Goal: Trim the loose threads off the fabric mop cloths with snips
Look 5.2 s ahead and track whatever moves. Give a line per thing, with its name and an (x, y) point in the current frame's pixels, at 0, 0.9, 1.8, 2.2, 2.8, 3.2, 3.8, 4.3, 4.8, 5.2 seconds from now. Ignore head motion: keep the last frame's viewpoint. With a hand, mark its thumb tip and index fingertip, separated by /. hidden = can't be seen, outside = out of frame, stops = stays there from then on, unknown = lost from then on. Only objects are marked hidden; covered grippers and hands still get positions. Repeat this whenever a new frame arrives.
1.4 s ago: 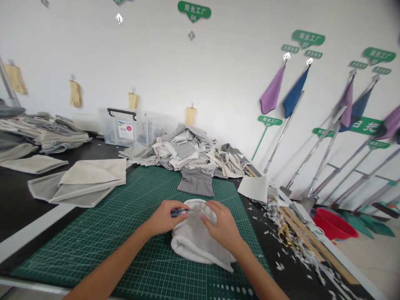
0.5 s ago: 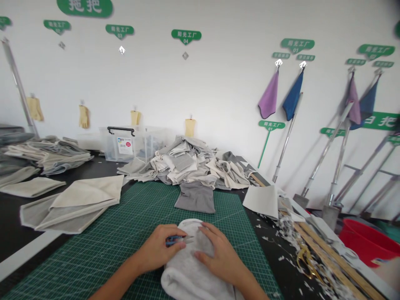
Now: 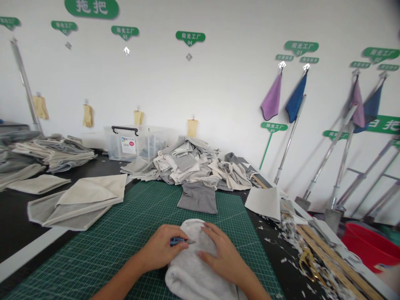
blue-handled thread snips: (181, 242) (181, 243) (181, 243) (181, 245) (182, 244) (182, 246) (181, 244) (182, 244) (184, 248) (190, 246)
left hand: (187, 244)/(190, 240) (187, 249)/(190, 243) (187, 252)/(192, 244) (188, 250)/(191, 245) (188, 250)/(191, 244) (188, 251)/(191, 245) (188, 249)/(191, 244) (189, 253)/(192, 245) (191, 254)/(193, 249) (199, 254)/(201, 251)
right hand: (202, 254)/(202, 228) (205, 249)/(202, 228) (205, 248)/(203, 228) (205, 247)/(202, 228) (205, 248)/(202, 227) (205, 248)/(202, 228) (206, 248)/(202, 227) (206, 248)/(202, 227) (206, 248)/(202, 227) (211, 243)/(202, 226)

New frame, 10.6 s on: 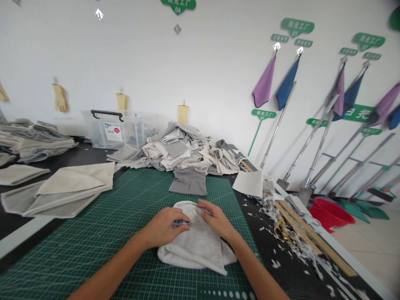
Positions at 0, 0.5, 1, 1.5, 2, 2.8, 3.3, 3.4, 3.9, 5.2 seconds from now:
blue-handled thread snips: (181, 223) (181, 219) (182, 222) (180, 219) (182, 221) (200, 231) (198, 218) (192, 212) (201, 236) (200, 227)
left hand: (190, 228)/(192, 224) (188, 224)/(191, 220) (190, 228)/(192, 223) (189, 225)/(191, 220) (189, 226)/(192, 222) (208, 238)/(209, 235) (205, 222)/(206, 218) (200, 218)/(200, 213) (210, 246)/(210, 243) (209, 236)/(210, 231)
right hand: (202, 213)/(198, 200) (202, 213)/(198, 200) (202, 213)/(198, 200) (202, 212)/(198, 200) (202, 212)/(199, 199) (207, 205)/(204, 197) stops

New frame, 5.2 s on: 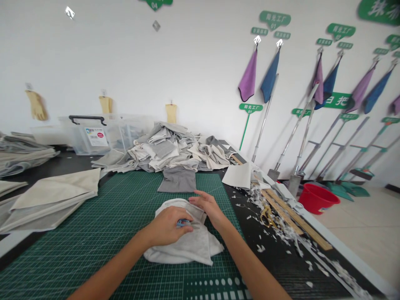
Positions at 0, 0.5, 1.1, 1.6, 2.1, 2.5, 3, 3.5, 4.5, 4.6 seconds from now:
blue-handled thread snips: (185, 223) (188, 232) (185, 224) (187, 231) (185, 215) (176, 206) hidden hidden hidden (152, 209)
white mop cloth: (185, 238) (187, 241) (186, 239) (187, 241) (184, 237) (183, 235) (179, 237) (174, 240) (70, 176) (70, 186)
left hand: (193, 230)/(195, 226) (195, 237)/(197, 235) (192, 228)/(193, 225) (195, 238)/(197, 234) (192, 220)/(192, 215) (183, 208)/(183, 205) (145, 190)/(149, 190) (143, 188)/(149, 189) unknown
right hand: (194, 202)/(194, 192) (194, 201)/(194, 191) (195, 201)/(195, 191) (195, 201)/(195, 190) (195, 201)/(195, 190) (195, 200)/(194, 191) (180, 232)/(183, 200) (176, 229)/(167, 235) (73, 158)/(84, 154) (83, 160)/(92, 154)

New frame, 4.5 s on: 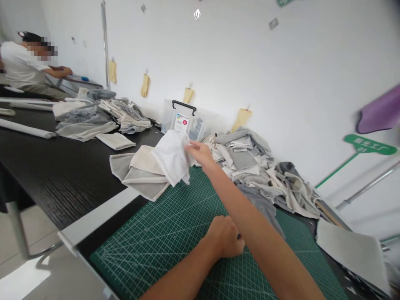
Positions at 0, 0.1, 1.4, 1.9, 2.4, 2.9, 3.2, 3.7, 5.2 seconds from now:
blue-handled thread snips: hidden (240, 238) (245, 234) (244, 233) (245, 234) (242, 226) (234, 218) (237, 224) (238, 224)
white mop cloth: (171, 156) (167, 164) stops
dark gray mop cloth: (261, 205) (261, 205) (254, 206) (255, 207) (255, 208) (257, 211) (268, 231) (293, 288) outside
right hand: (187, 144)/(190, 141) (190, 149)/(194, 144) (272, 234)/(268, 222) (274, 233)/(268, 224) (277, 235)/(269, 226) (281, 241)/(271, 231) (304, 276)/(288, 258) outside outside

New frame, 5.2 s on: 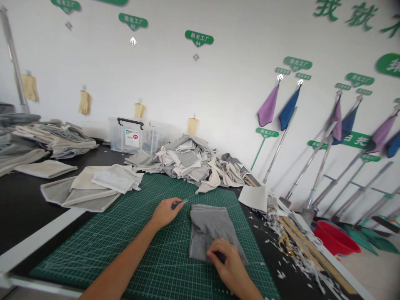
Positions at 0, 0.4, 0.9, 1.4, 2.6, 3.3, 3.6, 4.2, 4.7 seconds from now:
blue-handled thread snips: (178, 203) (178, 203) (179, 204) (179, 204) (209, 217) (212, 224) (210, 223) (213, 228) (211, 229)
left hand: (182, 204)/(183, 202) (183, 203)/(183, 202) (183, 204)/(183, 203) (183, 204)/(183, 202) (214, 218)/(217, 214) (217, 227)/(219, 223) (217, 224)/(220, 225) (218, 231)/(218, 230) (217, 234)/(215, 237)
right hand: (209, 251)/(209, 260) (234, 246)/(234, 251) (292, 259)/(291, 258) unknown

